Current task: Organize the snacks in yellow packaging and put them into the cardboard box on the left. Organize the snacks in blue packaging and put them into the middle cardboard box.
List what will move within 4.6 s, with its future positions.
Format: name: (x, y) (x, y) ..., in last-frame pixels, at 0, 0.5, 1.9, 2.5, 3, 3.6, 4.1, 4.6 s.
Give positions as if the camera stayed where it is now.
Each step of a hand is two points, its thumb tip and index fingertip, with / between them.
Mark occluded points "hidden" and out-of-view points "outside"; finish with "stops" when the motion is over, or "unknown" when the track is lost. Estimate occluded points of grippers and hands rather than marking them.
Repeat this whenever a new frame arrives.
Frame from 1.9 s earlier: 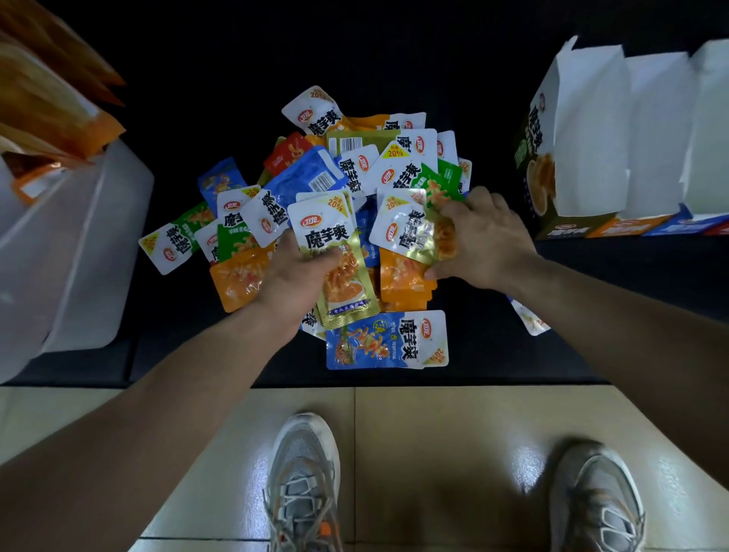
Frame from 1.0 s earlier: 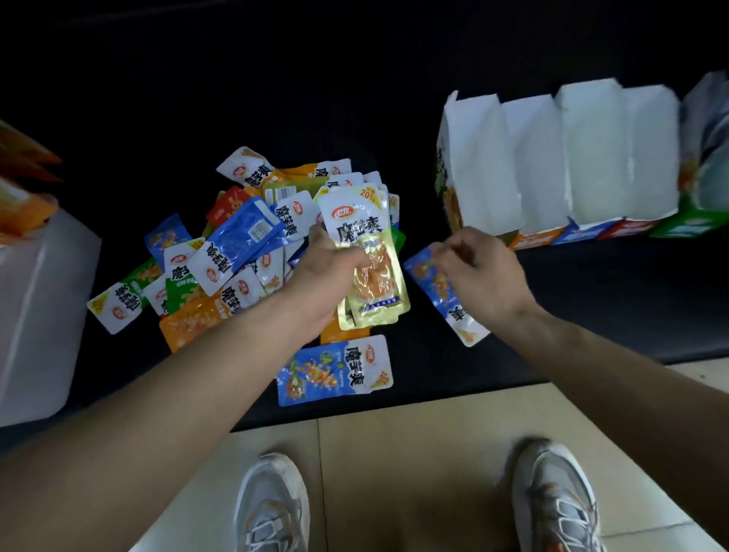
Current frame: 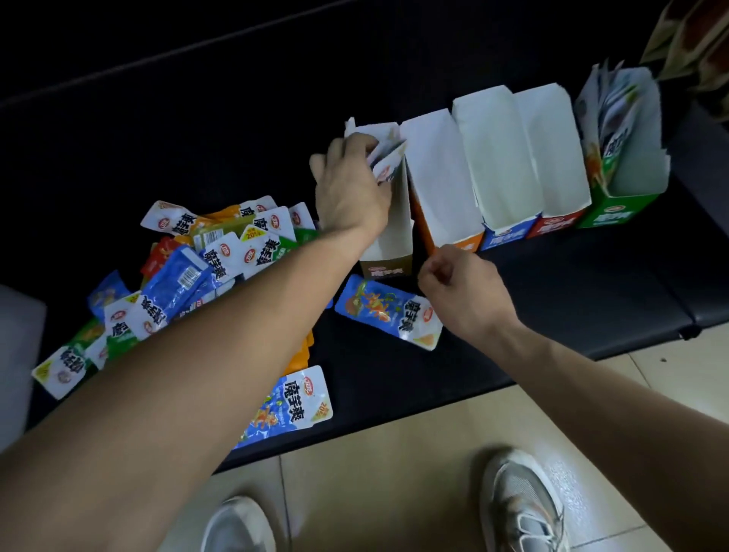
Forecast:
stack of yellow snack packets: (385, 157) (364, 188) stops
blue snack packet: (388, 312) (383, 309) (328, 338) (322, 360) (310, 357) hidden hidden hidden
bunch of blue snack packets: (282, 407) (282, 407) (241, 367) (282, 349) (248, 349) (143, 364) (182, 370) (173, 359)
blue snack packet: hidden hidden hidden hidden hidden (188, 401) (243, 377) (251, 394)
orange snack packet: (276, 333) (276, 333) (276, 333) (276, 333) (276, 333) (276, 333) (286, 308) (348, 316)
left hand: (380, 175)/(366, 138) (349, 161)/(324, 157) (204, 373)/(202, 364) (268, 403)/(273, 358) (240, 368)/(236, 355) (152, 374)/(143, 364) (174, 381)/(171, 375) (166, 371)/(160, 354)
right hand: (426, 272)/(421, 276) (396, 316)/(397, 287) (302, 312)/(299, 309) (298, 350)/(299, 335) (303, 337)/(302, 337) (232, 441)/(208, 388) (269, 409)/(286, 363) (279, 394)/(282, 363)

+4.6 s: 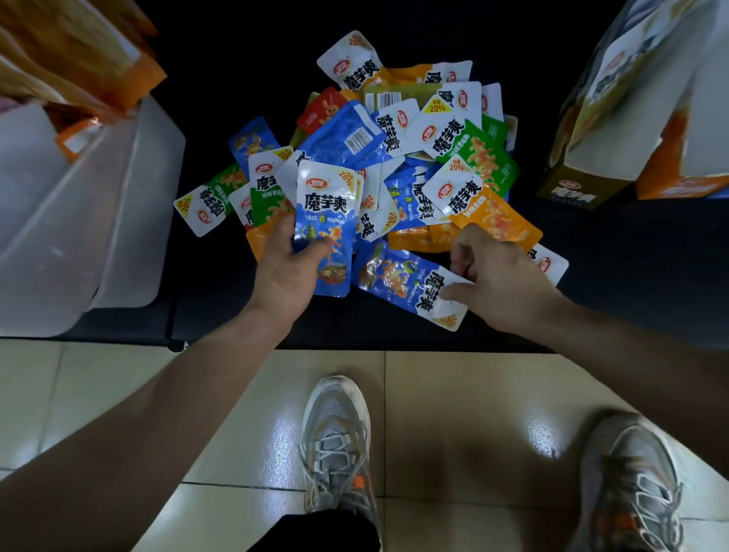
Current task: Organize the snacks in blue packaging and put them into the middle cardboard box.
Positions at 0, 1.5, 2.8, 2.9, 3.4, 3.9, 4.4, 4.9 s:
bunch of blue snack packets: (326, 228) (346, 245) (329, 229) (325, 232) (352, 236) (399, 218) (399, 245) (388, 244)
blue snack packet: (412, 196) (428, 234) hidden hidden hidden hidden hidden hidden
blue snack packet: hidden (422, 190) (424, 197) (436, 223) (438, 253) (445, 262) hidden hidden
left hand: (326, 237)/(321, 217) (353, 243)/(340, 231) (339, 222)/(326, 211) (335, 225)/(324, 212) (364, 231)/(352, 215) (407, 229)/(400, 213) (402, 233)/(394, 211) (398, 230)/(380, 212)
right hand: (440, 293)/(454, 262) (454, 282)/(452, 258) (437, 263)/(431, 213) (446, 282)/(440, 238) (463, 287)/(481, 225) (479, 248)/(477, 223) (470, 258)/(475, 208) (498, 250)/(510, 206)

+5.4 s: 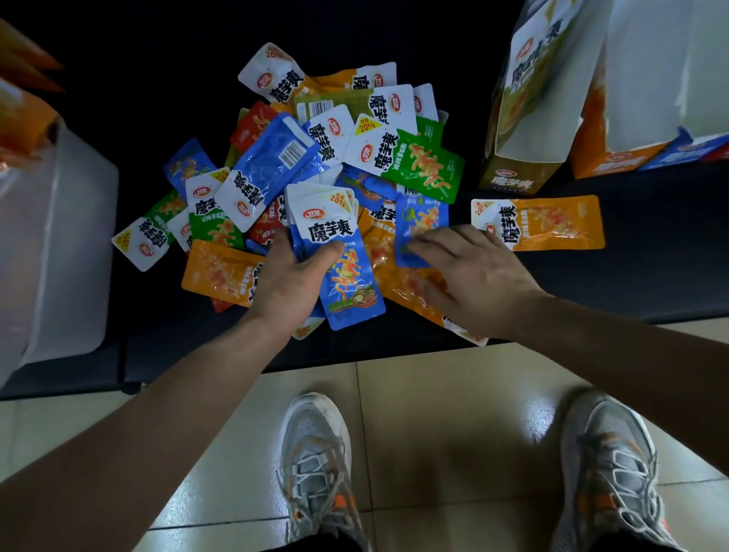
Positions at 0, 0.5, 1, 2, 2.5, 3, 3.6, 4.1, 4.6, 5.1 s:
bunch of blue snack packets: (336, 256) (337, 255) (360, 240) (435, 248) (439, 245) (447, 244) (469, 237) (563, 148) outside (724, 35)
blue snack packet: (420, 228) (433, 235) (413, 253) hidden hidden hidden hidden hidden hidden hidden
left hand: (337, 241)/(323, 225) (344, 243)/(325, 228) (403, 246)/(371, 226) (436, 269)/(420, 236) (426, 247)/(422, 227) (418, 233)/(419, 226) (499, 217)/(469, 188) (624, 136)/(596, 112) outside outside
right hand: (420, 282)/(416, 248) (425, 254)/(443, 244) (403, 269)/(402, 237) (477, 263)/(463, 243) (483, 258)/(477, 230) (488, 264)/(474, 236) (492, 229)/(471, 211) (693, 132)/(669, 117) (722, 187)/(722, 136) (715, 187)/(718, 138)

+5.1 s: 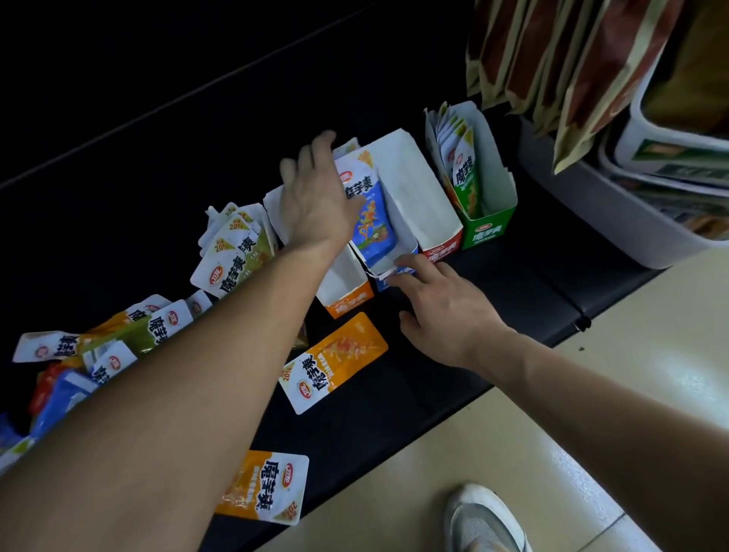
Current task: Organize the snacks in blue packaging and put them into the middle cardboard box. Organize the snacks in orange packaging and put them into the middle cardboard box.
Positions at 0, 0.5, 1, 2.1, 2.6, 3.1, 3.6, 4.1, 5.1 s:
orange snack packet: (333, 362) (323, 368) (329, 411) (193, 454) (205, 476) (165, 476) hidden hidden hidden
bunch of orange snack packets: (256, 486) (256, 486) (239, 488) (150, 460) (174, 479) (132, 492) (174, 493) (84, 498) (141, 514)
orange snack packet: (170, 455) (170, 455) (170, 455) hidden hidden (228, 458) (208, 470) hidden hidden
orange snack packet: hidden hidden hidden hidden hidden (183, 437) (189, 435) (194, 433) (178, 487)
left hand: (361, 195)/(327, 134) (284, 316)/(282, 289) (202, 515)/(199, 489) (161, 473)/(156, 451) (178, 488)/(172, 475) (132, 490)/(132, 477) (156, 483)/(155, 463) (74, 488)/(68, 475) (140, 493)/(137, 478)
right hand: (398, 311)/(389, 272) (341, 369)/(327, 345) (319, 436)/(324, 380) (202, 463)/(221, 471) (211, 461)/(236, 432) (236, 475)/(254, 453) (205, 474)/(214, 462) (216, 485)/(217, 440) (166, 511)/(175, 482)

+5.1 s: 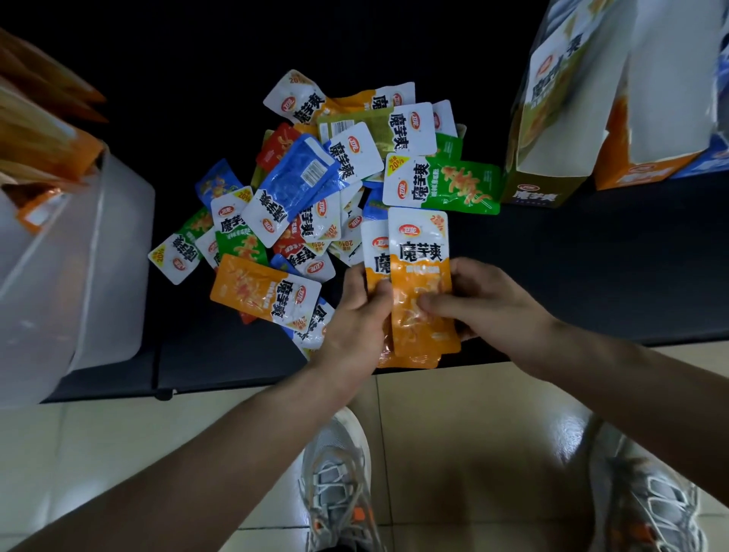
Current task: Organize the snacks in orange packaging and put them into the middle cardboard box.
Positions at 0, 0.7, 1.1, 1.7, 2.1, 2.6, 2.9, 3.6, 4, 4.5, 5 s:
bunch of orange snack packets: (385, 290) (425, 300) (429, 292) (449, 284) (479, 263) (479, 255) (476, 259) (469, 256) (509, 255) (613, 171) (718, 20)
orange snack packet: (265, 293) (269, 293) (303, 277) (476, 276) (560, 251) hidden hidden hidden hidden hidden hidden
left hand: (386, 272)/(386, 258) (277, 320)/(268, 260) (327, 266)/(326, 259) (419, 238)/(423, 242) (471, 267)/(454, 235) (454, 257)/(445, 227) (426, 244)/(431, 232) (455, 269)/(437, 227) (531, 243)/(494, 203) (636, 173)/(613, 133) outside
right hand: (418, 297)/(418, 277) (423, 308)/(413, 283) (428, 302)/(419, 273) (453, 280)/(442, 249) (497, 255)/(487, 231) (516, 253)/(505, 239) (514, 257)/(508, 234) (514, 257)/(493, 252) (533, 241)/(506, 244) (691, 180)/(666, 169) outside

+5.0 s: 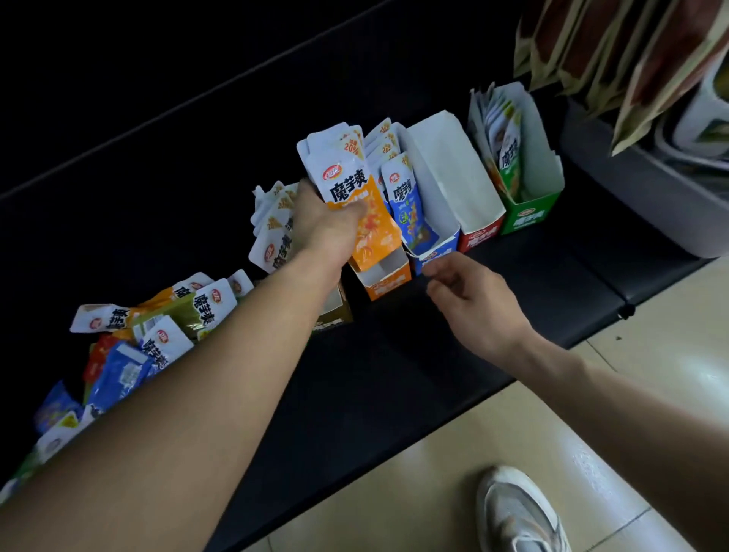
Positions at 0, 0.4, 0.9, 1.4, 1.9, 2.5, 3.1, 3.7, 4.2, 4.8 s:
stack of yellow snack packets: (273, 228) (273, 228) (273, 228) (273, 228) (273, 228) (273, 228) (273, 228) (273, 228) (273, 228) (282, 248)
bunch of orange snack packets: (353, 199) (365, 197) (346, 185) (330, 187) (355, 194) (340, 200) (361, 241) (366, 243) (354, 227) (331, 217)
left hand: (366, 202)/(337, 180) (370, 207)/(336, 175) (360, 194)/(320, 161) (348, 195)/(302, 162) (357, 201)/(327, 171) (337, 207)/(298, 163) (347, 211)/(325, 165) (374, 238)/(351, 196) (345, 215)/(329, 175) (281, 260)/(274, 202)
right hand: (433, 284)/(423, 272) (421, 291)/(408, 281) (417, 302)/(406, 289) (368, 283)/(375, 211) (381, 289)/(382, 233) (385, 297)/(381, 237) (384, 304)/(379, 262) (386, 305)/(378, 264) (382, 318)/(370, 279) (332, 324)/(321, 288)

